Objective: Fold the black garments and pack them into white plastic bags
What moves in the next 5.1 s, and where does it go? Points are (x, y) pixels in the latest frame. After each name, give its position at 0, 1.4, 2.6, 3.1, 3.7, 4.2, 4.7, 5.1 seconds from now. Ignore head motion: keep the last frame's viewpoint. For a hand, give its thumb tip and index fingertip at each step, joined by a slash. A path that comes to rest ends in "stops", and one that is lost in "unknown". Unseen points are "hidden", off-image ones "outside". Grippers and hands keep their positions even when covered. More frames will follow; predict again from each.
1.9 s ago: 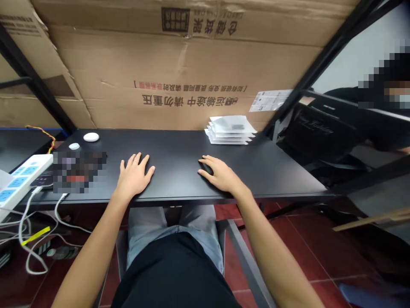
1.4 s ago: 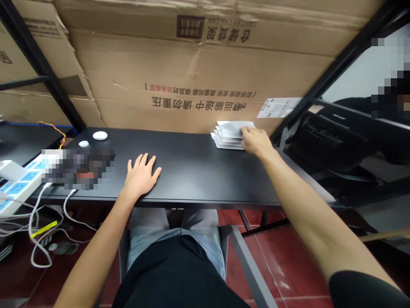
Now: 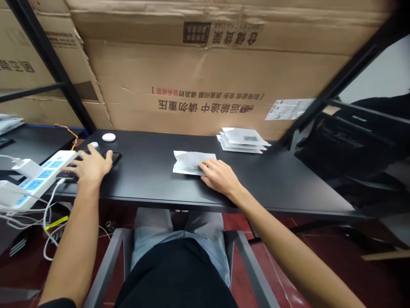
white plastic bag: (195, 163) (194, 163) (194, 163) (194, 163) (182, 166) (193, 165) (194, 166) (200, 162)
left hand: (111, 147)/(91, 145) (85, 158)/(84, 153) (134, 155)/(122, 142) (132, 140)/(123, 131) (207, 175)/(206, 177) (180, 172)/(181, 176) (181, 175)/(180, 174) (184, 163)/(183, 166)
right hand: (203, 173)/(199, 167) (205, 174)/(195, 167) (209, 174)/(209, 164) (212, 174)/(209, 163) (213, 177)/(206, 176) (220, 173)/(218, 179) (221, 174)/(217, 176) (205, 177)/(193, 173)

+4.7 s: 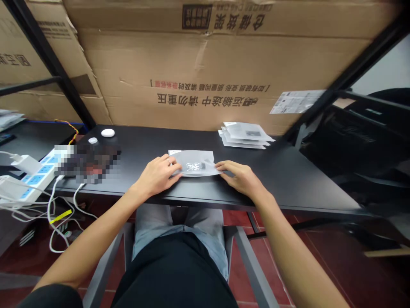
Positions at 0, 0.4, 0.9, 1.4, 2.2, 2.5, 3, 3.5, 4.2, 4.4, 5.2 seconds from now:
white plastic bag: (193, 163) (199, 159) (190, 160) (175, 152) (154, 136) stops
black garment: hidden (195, 164) (187, 173) (202, 186) (201, 171) (204, 173) (207, 173) (196, 169) (193, 168) (183, 165) (189, 172)
left hand: (180, 172)/(179, 170) (183, 160)/(182, 163) (174, 163)/(174, 157) (156, 147)/(159, 140) (167, 141)/(166, 134) (199, 155)/(196, 147) (204, 171)/(204, 169) (174, 166)/(177, 157) (167, 158)/(168, 151) (147, 158)/(148, 148) (146, 168)/(148, 167)
right hand: (221, 171)/(217, 173) (205, 174)/(192, 170) (197, 170)/(187, 167) (220, 182)/(202, 186) (205, 169)/(204, 172) (224, 161)/(220, 161) (213, 173)/(215, 174) (211, 173)/(215, 178) (214, 169)/(219, 175) (216, 168)/(222, 174) (232, 174)/(234, 174)

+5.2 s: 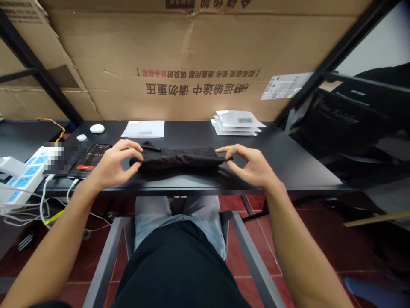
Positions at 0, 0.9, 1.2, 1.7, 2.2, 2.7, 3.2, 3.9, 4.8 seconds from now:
white plastic bag: (238, 118) (238, 118) (238, 118) (238, 118) (238, 118) (233, 114) (188, 150) (178, 152) (188, 151)
black garment: (181, 160) (181, 170) (182, 170) (184, 164) stops
left hand: (139, 161)/(141, 160) (168, 163)/(168, 157) (164, 153)/(165, 155) (163, 149)/(163, 143) (158, 163)/(157, 150) (156, 160)/(153, 143) (181, 155)/(191, 148) (205, 158)/(206, 159) (162, 160)/(163, 165)
right hand: (225, 160)/(227, 160) (208, 162)/(204, 159) (207, 148)/(206, 148) (197, 150)/(196, 140) (220, 139)/(219, 129) (248, 117)/(248, 117) (195, 154)/(188, 151) (212, 158)/(207, 161) (215, 158)/(215, 161)

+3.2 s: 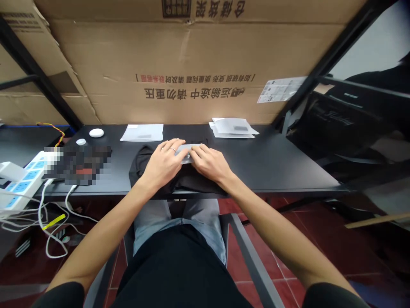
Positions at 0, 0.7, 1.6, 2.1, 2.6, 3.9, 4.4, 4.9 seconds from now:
white plastic bag: (186, 153) (176, 156) (187, 155) (189, 156) (189, 153) (143, 129) stops
black garment: hidden hidden hidden (188, 165) (182, 165) (191, 162) (200, 159) (205, 160)
left hand: (179, 159)/(189, 151) (203, 161)/(204, 162) (161, 164)/(162, 169) (175, 158)/(173, 163) (180, 150)/(173, 151) (135, 128)/(127, 119) (196, 152)/(193, 148) (202, 156)/(206, 148)
right hand: (193, 157)/(187, 154) (210, 161)/(205, 164) (213, 161)/(213, 164) (208, 166)/(210, 162) (190, 164)/(178, 155) (207, 160)/(195, 157) (221, 160)/(207, 158) (213, 157)/(210, 158)

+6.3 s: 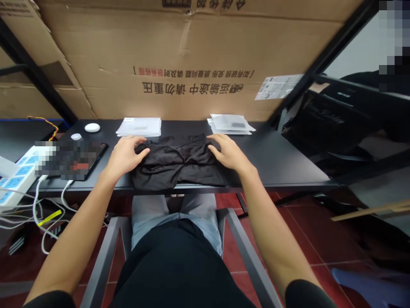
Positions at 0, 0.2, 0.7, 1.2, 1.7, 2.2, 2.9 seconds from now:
black garment: (178, 153) (179, 153) (178, 164) (181, 165) (180, 159) stops
left hand: (147, 150)/(146, 142) (149, 146)/(150, 145) (140, 190)/(140, 186) (166, 160)/(168, 159) (164, 128)/(165, 120) (165, 170)/(164, 152) (165, 170)/(164, 153)
right hand: (209, 147)/(205, 141) (209, 146)/(206, 145) (223, 185)/(221, 184) (210, 158)/(210, 160) (201, 126)/(201, 125) (195, 179)/(193, 157) (234, 132)/(234, 120)

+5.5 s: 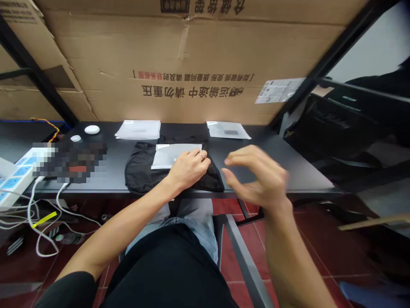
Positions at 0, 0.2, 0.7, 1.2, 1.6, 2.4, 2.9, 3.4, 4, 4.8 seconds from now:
white plastic bag: (176, 156) (175, 156) (183, 153) (180, 154) (185, 154) (176, 153) (160, 123) (138, 127) stops
black garment: hidden hidden hidden hidden (183, 160) (177, 162) (166, 163) (194, 149) (198, 157) (205, 163)
left hand: (204, 162)/(203, 165) (204, 160)/(203, 162) (180, 158)/(180, 162) (159, 162)/(160, 158) (170, 152)/(170, 154) (167, 150)/(160, 164) (139, 124)/(137, 125) (121, 128)/(117, 123) (177, 163)/(177, 153) (201, 161)/(205, 151)
right hand: (217, 174)/(210, 170) (213, 163)/(206, 162) (210, 161)/(206, 163) (211, 161)/(208, 162) (208, 163)/(203, 158) (187, 158)/(183, 158) (186, 164)/(169, 163) (211, 150)/(199, 146) (216, 158)/(203, 156) (209, 160)/(207, 157)

